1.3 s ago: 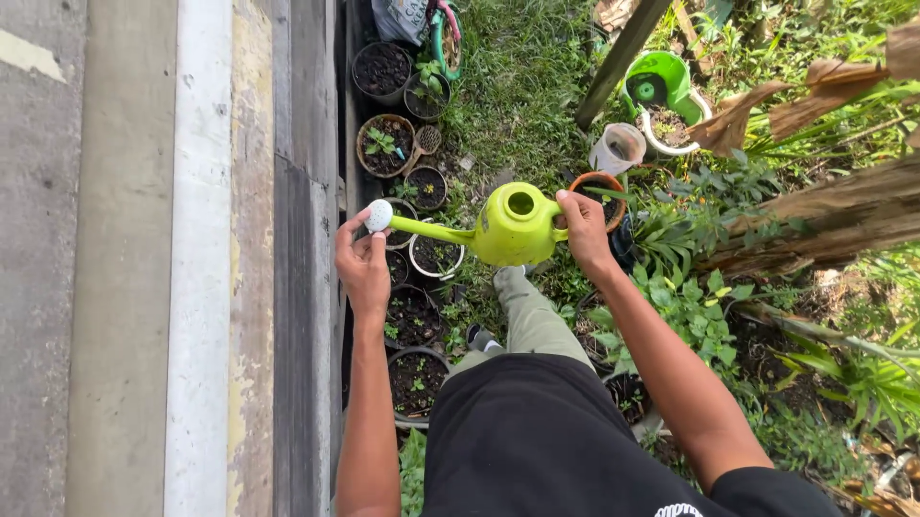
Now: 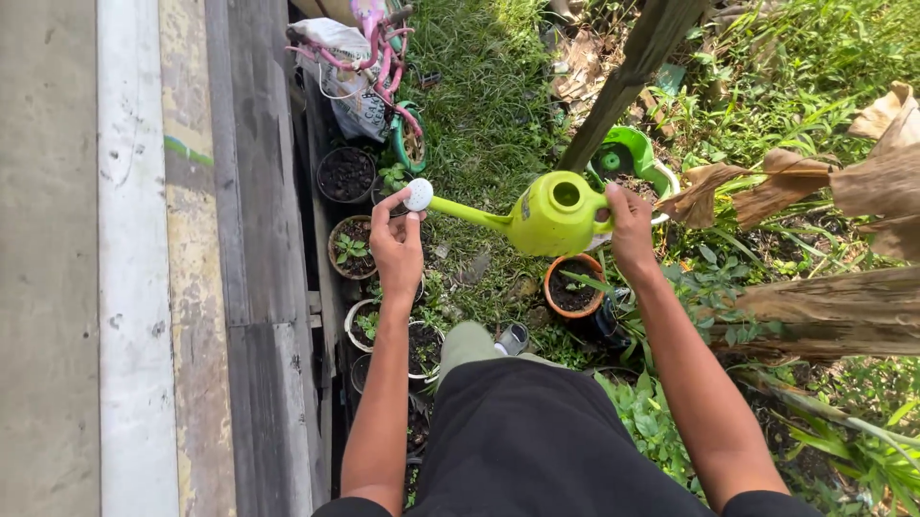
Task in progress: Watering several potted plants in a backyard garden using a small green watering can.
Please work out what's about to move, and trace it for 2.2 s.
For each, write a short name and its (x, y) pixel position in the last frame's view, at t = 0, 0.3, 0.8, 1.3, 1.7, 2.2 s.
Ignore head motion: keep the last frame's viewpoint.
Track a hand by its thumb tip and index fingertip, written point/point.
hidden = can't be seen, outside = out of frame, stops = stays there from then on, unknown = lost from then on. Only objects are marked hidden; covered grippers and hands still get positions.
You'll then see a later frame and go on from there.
lime green watering can: (553, 215) (562, 205) (535, 193) (488, 153) (452, 59) (408, 6)
left hand: (413, 214)/(407, 192) (421, 206)/(410, 184) (411, 201)/(385, 179) (378, 166)/(359, 154) (339, 72)/(321, 64) (291, 30)/(274, 22)
right hand: (614, 185)/(599, 209) (622, 174)/(612, 199) (589, 163)/(588, 190) (534, 124)/(536, 149) (502, 28)/(506, 57) outside/(467, 4)

